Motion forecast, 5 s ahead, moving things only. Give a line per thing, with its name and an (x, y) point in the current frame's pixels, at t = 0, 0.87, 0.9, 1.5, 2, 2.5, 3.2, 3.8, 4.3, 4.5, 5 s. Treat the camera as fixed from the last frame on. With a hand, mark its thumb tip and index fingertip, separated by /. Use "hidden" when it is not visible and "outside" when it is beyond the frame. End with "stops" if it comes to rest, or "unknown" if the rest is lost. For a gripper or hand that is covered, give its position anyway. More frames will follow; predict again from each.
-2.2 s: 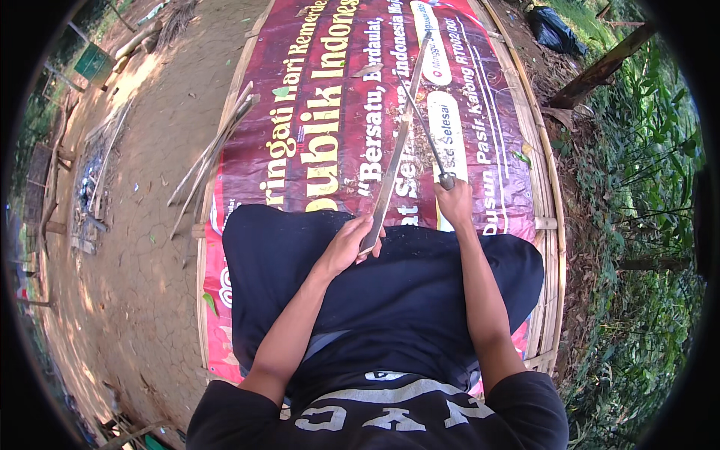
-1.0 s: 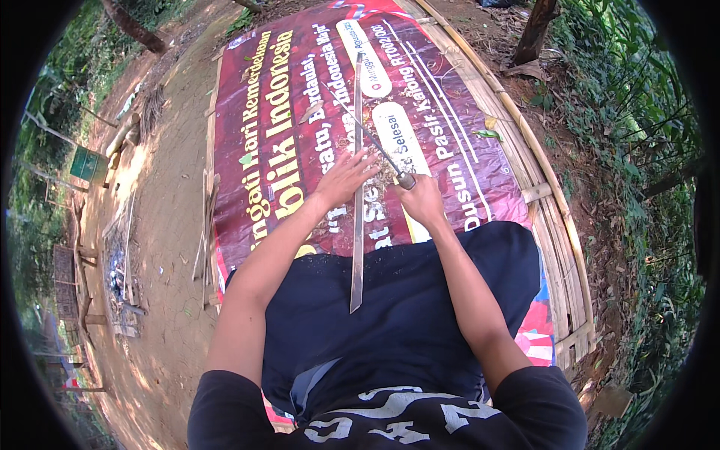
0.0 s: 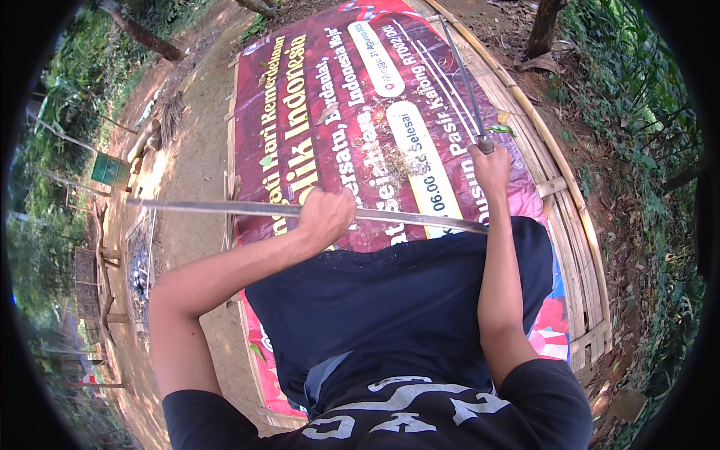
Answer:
long flat bamboo strip: (309, 211) (354, 271) (355, 271) (350, 296) (355, 301) (345, 299) (346, 299) (348, 302) (352, 311) (350, 314) (352, 307)
machete with dark blade: (471, 99) (364, 181) (365, 181) (359, 204) (380, 224) (376, 220) (362, 231) (365, 233) (366, 224) (386, 192) (376, 197)
left hand: (344, 205)/(338, 207) (352, 219)/(372, 232) (352, 216)/(372, 230) (355, 224)/(373, 235) (372, 239)/(383, 255) (358, 236)/(368, 255) (360, 236)/(369, 254) (363, 238)/(372, 256) (372, 246)/(375, 255) (371, 251)/(372, 259) (366, 231)/(386, 234)
right hand: (474, 145)/(479, 154) (404, 205)/(411, 203) (404, 206)/(411, 204) (401, 222)/(410, 219) (413, 246)/(421, 240) (413, 226)/(421, 224) (404, 237)/(410, 233) (406, 234)/(413, 232) (406, 233)/(414, 230) (418, 212)/(427, 212) (410, 222)/(418, 221)

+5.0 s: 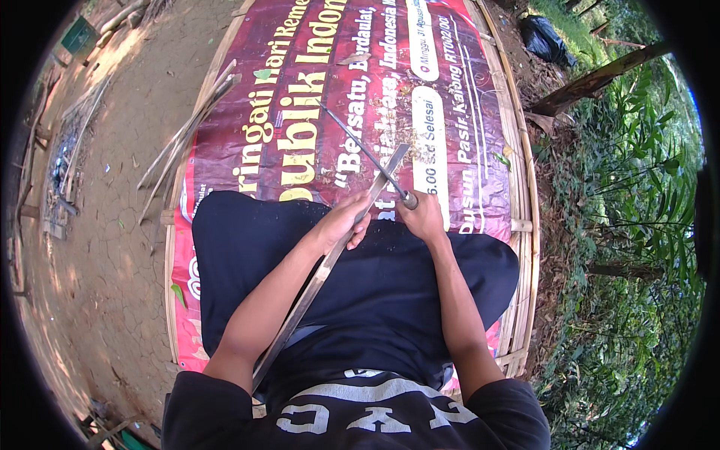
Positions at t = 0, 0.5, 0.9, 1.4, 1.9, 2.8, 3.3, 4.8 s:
long flat bamboo strip: (323, 273) (310, 290) (308, 292) (309, 298) (309, 298) (307, 295) stops
machete with dark blade: (377, 164) (380, 166) (352, 187) (358, 184) (369, 184) (357, 183) (370, 163) (412, 147)
left hand: (367, 195)/(381, 207) (376, 203)/(381, 208) (372, 207)/(370, 210) (373, 218)/(364, 224) (371, 217)/(366, 222) (370, 209)/(365, 214) (365, 208)/(361, 214) (359, 184)/(372, 213)
right hand: (402, 202)/(407, 205) (407, 202)/(414, 204) (391, 212)/(398, 215) (392, 212)/(400, 213) (400, 208)/(407, 210) (394, 208)/(403, 208) (403, 196)/(408, 199) (413, 197)/(416, 201)

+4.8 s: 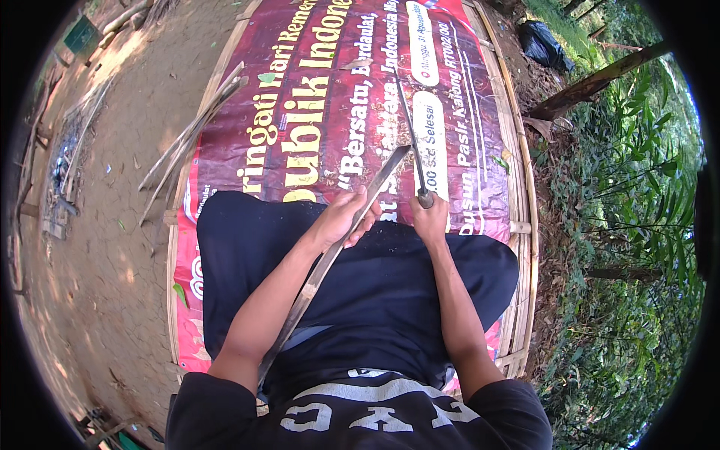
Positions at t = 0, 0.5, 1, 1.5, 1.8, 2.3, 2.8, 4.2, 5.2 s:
long flat bamboo strip: (308, 291) (310, 292) (309, 291) (311, 292) (309, 295) (308, 295) (309, 292) (311, 293) (325, 235)
machete with dark blade: (414, 150) (364, 174) (372, 168) (354, 189) (400, 151) (371, 171) (397, 152) (417, 152) (413, 141)
left hand: (363, 185)/(376, 213) (368, 195)/(366, 219) (368, 193)/(365, 218) (376, 201)/(370, 225) (372, 201)/(369, 227) (368, 199)/(365, 223) (370, 196)/(368, 220) (377, 197)/(375, 223) (356, 192)/(358, 193)
right hand: (415, 198)/(418, 203) (397, 204)/(404, 205) (401, 201)/(409, 203) (392, 207)/(399, 205) (413, 194)/(418, 198) (399, 206)/(404, 204) (413, 193)/(418, 197) (424, 187)/(428, 192) (417, 190)/(423, 198)

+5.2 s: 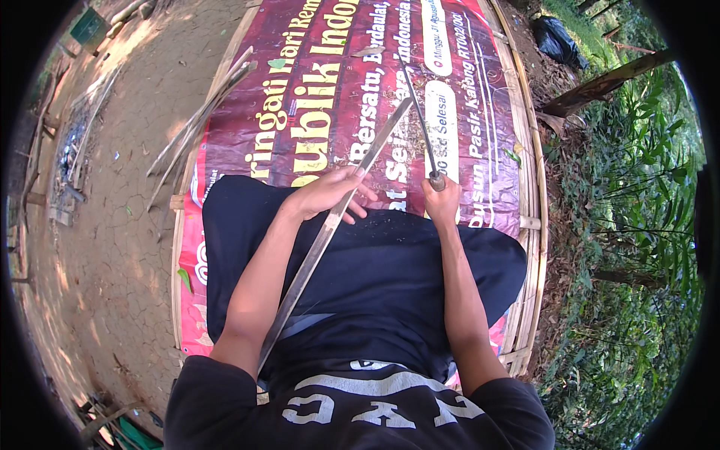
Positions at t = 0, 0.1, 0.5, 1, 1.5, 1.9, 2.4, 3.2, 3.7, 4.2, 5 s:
long flat bamboo strip: (332, 222) (342, 231) (366, 210) (356, 210) (363, 206) (363, 208) (364, 207) (365, 208) (373, 197) (364, 202) (363, 208)
machete with dark blade: (424, 130) (413, 133) (395, 141) (354, 169) (398, 145) (377, 164) (387, 149) (415, 146) (409, 152) (364, 169) (396, 148)
left hand: (365, 179)/(367, 181) (361, 213)/(366, 203) (376, 210)/(386, 190) (375, 190)/(374, 194) (371, 196)/(367, 201) (369, 198)/(366, 204) (371, 201)/(368, 203) (373, 202)/(367, 208) (379, 179)/(388, 198) (376, 190)/(376, 208) (376, 197)/(374, 215)
right hand: (427, 180)/(433, 188) (423, 181)/(429, 189) (416, 185)/(421, 190) (394, 199)/(401, 199) (414, 181)/(420, 185) (402, 192)/(407, 193) (410, 185)/(416, 188) (423, 182)/(426, 185) (415, 187)/(421, 192) (406, 195)/(411, 193) (419, 183)/(425, 186)

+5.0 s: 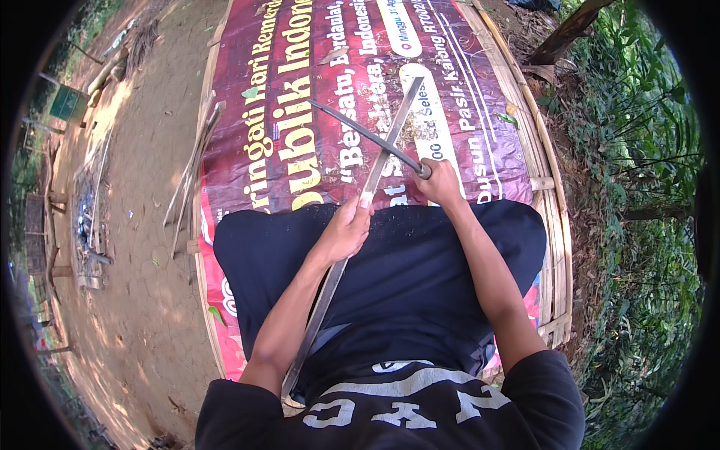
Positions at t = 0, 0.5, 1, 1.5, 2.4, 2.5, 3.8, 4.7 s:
machete with dark blade: (382, 143) (387, 129) (394, 133) (392, 149) (391, 140) (403, 124) (363, 163) (389, 142)
right hand: (414, 171)/(421, 173) (419, 167)/(426, 169) (422, 169)/(427, 170) (424, 184)/(428, 186) (420, 168)/(424, 168) (425, 163)/(428, 165) (405, 177)/(411, 176) (429, 163)/(433, 165)

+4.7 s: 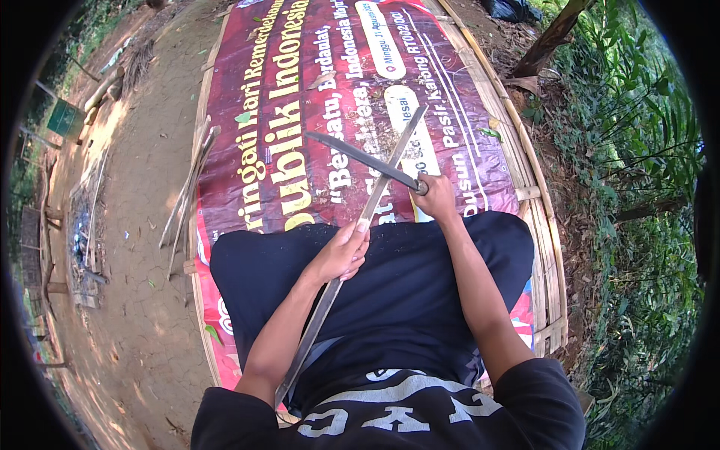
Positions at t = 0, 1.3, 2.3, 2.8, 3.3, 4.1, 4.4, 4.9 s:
long flat bamboo strip: (356, 236) (348, 229) (349, 237) (346, 239) (353, 239) (347, 218) (346, 221) (352, 206)
machete with dark blade: (378, 164) (361, 166) (366, 167) (388, 151) (395, 151) (375, 154) (349, 166) (355, 159)
left hand: (363, 225)/(367, 242) (354, 223)/(348, 225) (356, 227)/(352, 229) (352, 226)/(349, 228) (356, 230)/(353, 232) (352, 207)/(361, 213) (347, 224)/(356, 219) (352, 220)/(361, 212)
right hand: (416, 183)/(421, 184) (390, 199)/(398, 199) (396, 199)/(405, 197) (409, 187)/(416, 187) (413, 186)/(420, 188) (395, 193)/(402, 196) (385, 196)/(393, 198) (389, 194)/(396, 195)

